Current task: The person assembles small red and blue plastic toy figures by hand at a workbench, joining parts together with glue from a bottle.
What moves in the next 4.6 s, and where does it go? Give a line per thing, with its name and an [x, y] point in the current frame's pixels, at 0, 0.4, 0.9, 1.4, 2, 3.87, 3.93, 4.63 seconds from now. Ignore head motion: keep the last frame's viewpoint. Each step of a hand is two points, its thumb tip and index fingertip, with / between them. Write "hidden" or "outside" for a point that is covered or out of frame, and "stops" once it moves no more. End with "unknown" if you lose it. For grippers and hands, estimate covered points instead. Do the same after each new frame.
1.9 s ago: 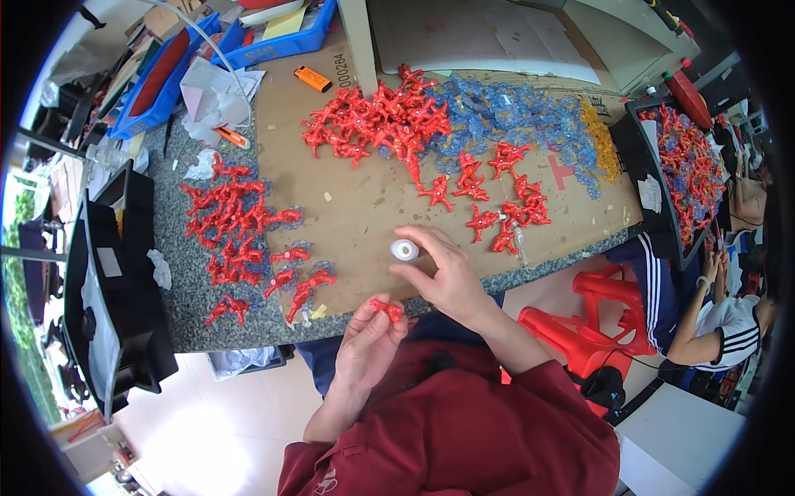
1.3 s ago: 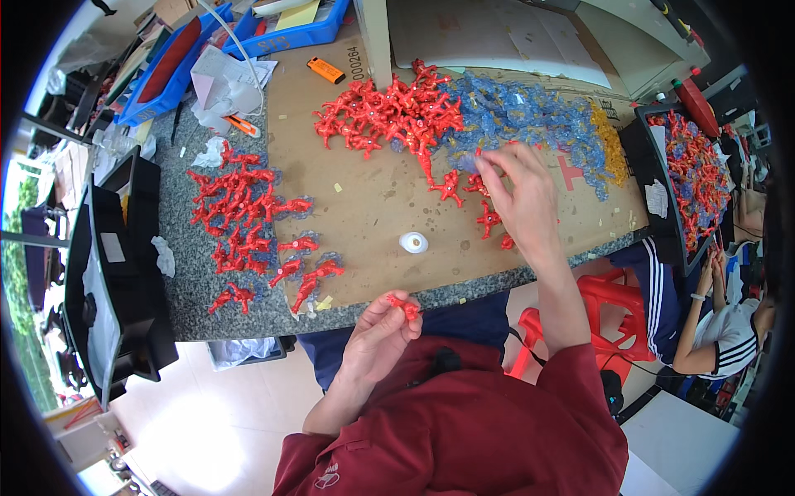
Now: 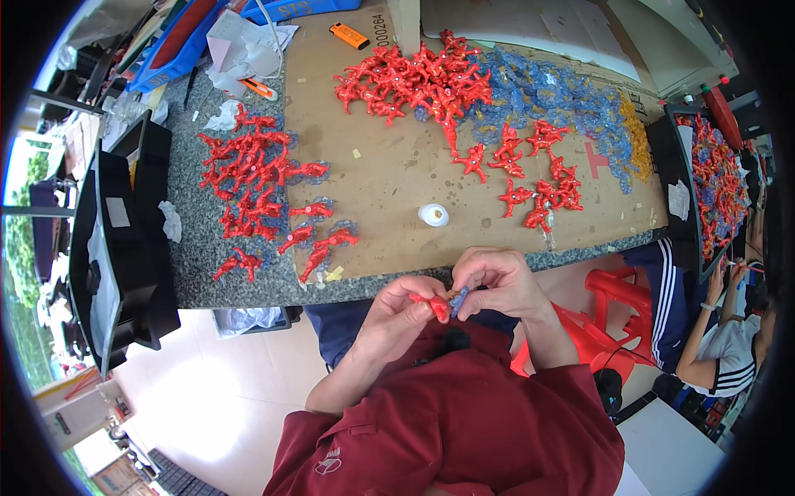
red toy figure: [434, 305] [431, 300] [428, 303] [428, 311] [431, 313] [426, 323] [425, 323] [390, 308]
translucent blue toy part: [457, 301] [455, 308] [448, 315] [445, 328] [443, 326] [434, 345] [435, 345] [405, 300]
left hand: [425, 307]/[428, 296] [425, 308]/[421, 304] [422, 307]/[421, 311] [421, 313]/[421, 319] [420, 311]/[425, 314] [422, 330]/[417, 332] [423, 332]/[417, 333] [400, 326]/[399, 330]
right hand: [460, 308]/[453, 284] [457, 306]/[455, 293] [448, 318]/[451, 300] [445, 332]/[450, 312] [445, 326]/[449, 311] [435, 349]/[442, 330] [435, 350]/[441, 331] [459, 258]/[468, 231]

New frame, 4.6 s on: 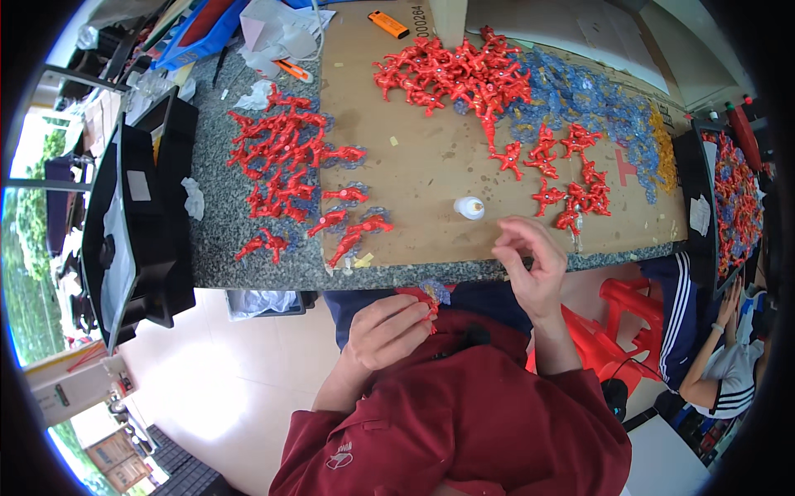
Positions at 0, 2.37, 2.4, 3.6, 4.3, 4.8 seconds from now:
white glue bottle: [468, 207] [503, 294] [503, 295] [514, 287] [461, 190] [461, 190]
red toy figure: [420, 298] [331, 220] stops
translucent blue toy part: [436, 291] [336, 226] stops
red toy figure: [508, 159] [427, 277] [427, 277] [435, 279] [439, 285] [441, 285]
left hand: [427, 317]/[428, 321] [416, 283]/[428, 249] [415, 281]/[427, 248] [422, 281]/[434, 251] [426, 290]/[436, 257] [431, 292]/[441, 261]
right hand: [492, 253]/[503, 227] [484, 305]/[498, 271] [483, 305]/[496, 271] [494, 299]/[506, 267] [515, 166]/[525, 143] [513, 182]/[519, 173]

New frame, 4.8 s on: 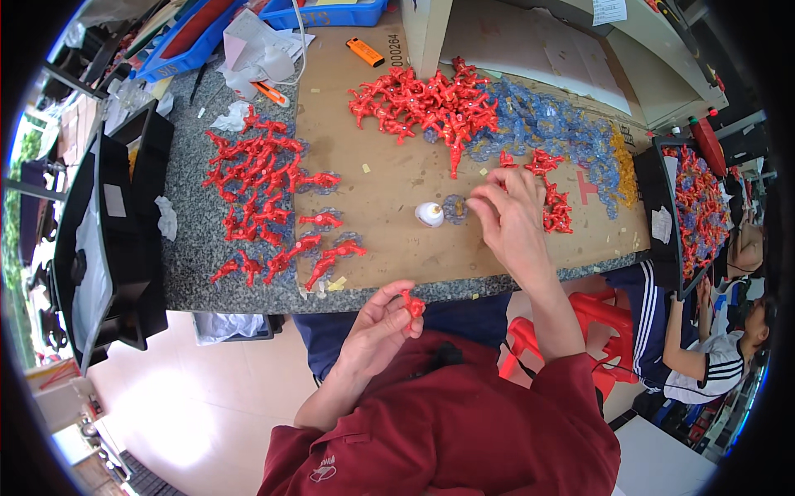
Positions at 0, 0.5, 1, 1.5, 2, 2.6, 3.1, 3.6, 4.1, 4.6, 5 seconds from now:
white glue bottle: [430, 215] [430, 215] [430, 215] [430, 215] [430, 215] [430, 215] [430, 215] [430, 215] [430, 215] [430, 215] [445, 223]
red toy figure: [412, 305] [414, 302] [422, 300] [427, 311] [429, 312] [428, 319] [424, 328] [423, 333] [401, 322] [383, 258] [369, 208]
translucent blue toy part: [455, 208] [460, 249] [461, 306] [451, 312] [448, 316] [448, 326] [436, 340] [436, 344] [422, 319] [393, 261] [371, 215]
left hand: [402, 313]/[410, 282] [403, 307]/[409, 275] [411, 307]/[420, 272] [419, 319]/[414, 313] [419, 317]/[419, 310] [423, 325]/[420, 318] [421, 334]/[413, 332] [422, 334]/[417, 334] [412, 331]/[408, 316] [387, 217]/[380, 196] [437, 259]/[434, 239]
right hand: [478, 205]/[483, 197] [469, 269]/[464, 245] [461, 313]/[458, 292] [449, 309]/[438, 299] [450, 313]/[438, 302] [445, 326]/[442, 308] [436, 344]/[441, 327] [435, 342]/[436, 330] [431, 326]/[431, 306] [471, 274]/[477, 255] [446, 239]/[453, 211]

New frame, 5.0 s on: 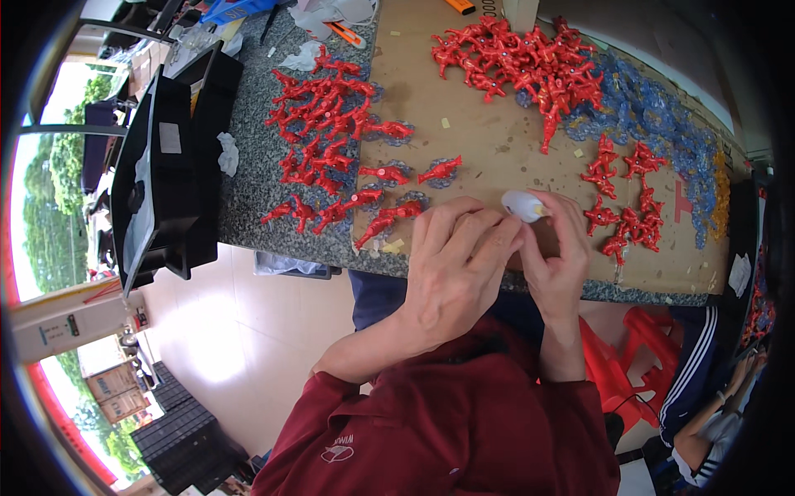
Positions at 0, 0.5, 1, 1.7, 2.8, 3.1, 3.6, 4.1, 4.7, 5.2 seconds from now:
white glue bottle: [524, 206] [598, 260] [569, 252] [550, 300] [562, 300] [541, 223] [527, 208] stops
red toy figure: [549, 130] [562, 178] [526, 272] [476, 259] [476, 266] [477, 268] [486, 273] [488, 275] [500, 287] [501, 299]
translucent blue toy part: hidden hidden hidden hidden hidden hidden hidden [621, 174] [520, 287] [532, 300]
left hand: [506, 246]/[507, 223] [542, 210]/[562, 185] [512, 292]/[510, 281] [456, 253]/[476, 259] unknown
right hand: [522, 223]/[536, 193] [573, 265]/[599, 243] [548, 261]/[557, 232] [523, 305]/[548, 274] [536, 308]/[558, 278] [529, 230]/[541, 201] [634, 150]/[644, 129] [636, 196]/[636, 172] [533, 305]/[530, 271] [526, 323]/[531, 281]

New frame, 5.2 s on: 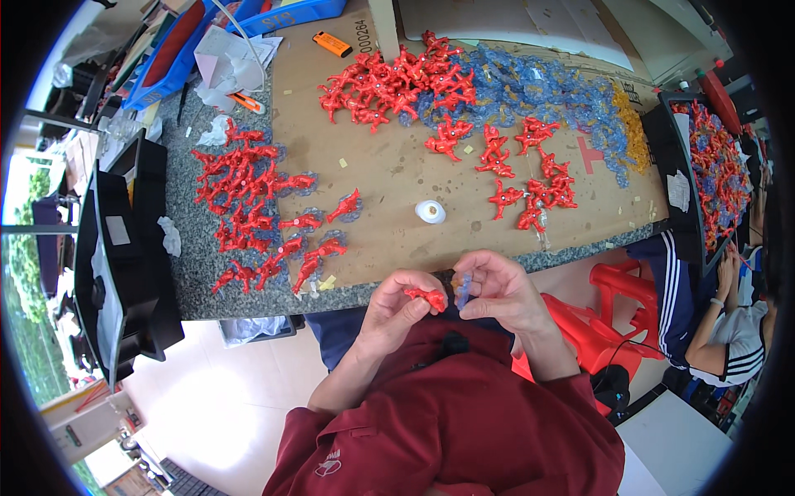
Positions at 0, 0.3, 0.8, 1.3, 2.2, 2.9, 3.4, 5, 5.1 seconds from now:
white glue bottle: [430, 212] [430, 212] [430, 212] [430, 212] [430, 212] [430, 212] [430, 212] [509, 240] [510, 241]
red toy figure: [429, 298] [435, 299] [438, 301] [442, 307] [423, 319] [424, 317] [419, 317] [248, 294] [248, 294]
translucent blue toy part: [463, 290] [459, 303] [462, 312] [458, 320] [437, 332] [446, 325] [439, 321] hidden hidden
left hand: [423, 305]/[432, 287] [430, 303]/[433, 290] [434, 305]/[437, 292] [437, 311]/[442, 298] [423, 331]/[418, 316] [439, 327]/[431, 312] [423, 320]/[420, 311] [441, 164]/[435, 129] [438, 171]/[433, 136]
right hand: [466, 312]/[457, 274] [462, 311]/[460, 281] [468, 313]/[470, 298] [465, 321]/[465, 311] [441, 336]/[447, 317] [443, 325]/[447, 308] [438, 315]/[436, 305] [497, 244]/[510, 215] [497, 246]/[509, 218]

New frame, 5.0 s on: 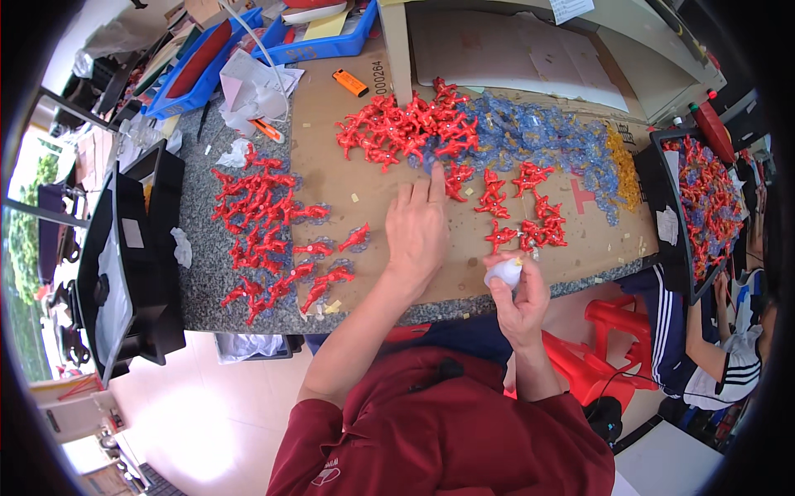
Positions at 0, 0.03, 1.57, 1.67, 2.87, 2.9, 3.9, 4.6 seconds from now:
white glue bottle: [503, 273] [504, 273] [446, 272] [422, 263] [444, 306] [448, 311] [446, 325] [447, 328]
red toy figure: [453, 188] [453, 188] [355, 337] [345, 333] [367, 305] [371, 305] [376, 314] [382, 314]
left hand: [445, 203]/[441, 170] [442, 208]/[439, 176] [368, 340]/[361, 328] [358, 335]/[349, 321] [374, 311]/[379, 291] [376, 311]/[381, 290] [369, 311]/[383, 299] [373, 313]/[391, 292]
right hand: [493, 277]/[505, 251] [492, 278]/[504, 253] [435, 279]/[436, 251] [405, 270]/[402, 244] [436, 317]/[437, 291] [439, 320]/[441, 293] [433, 335]/[437, 304] [434, 338]/[438, 307]

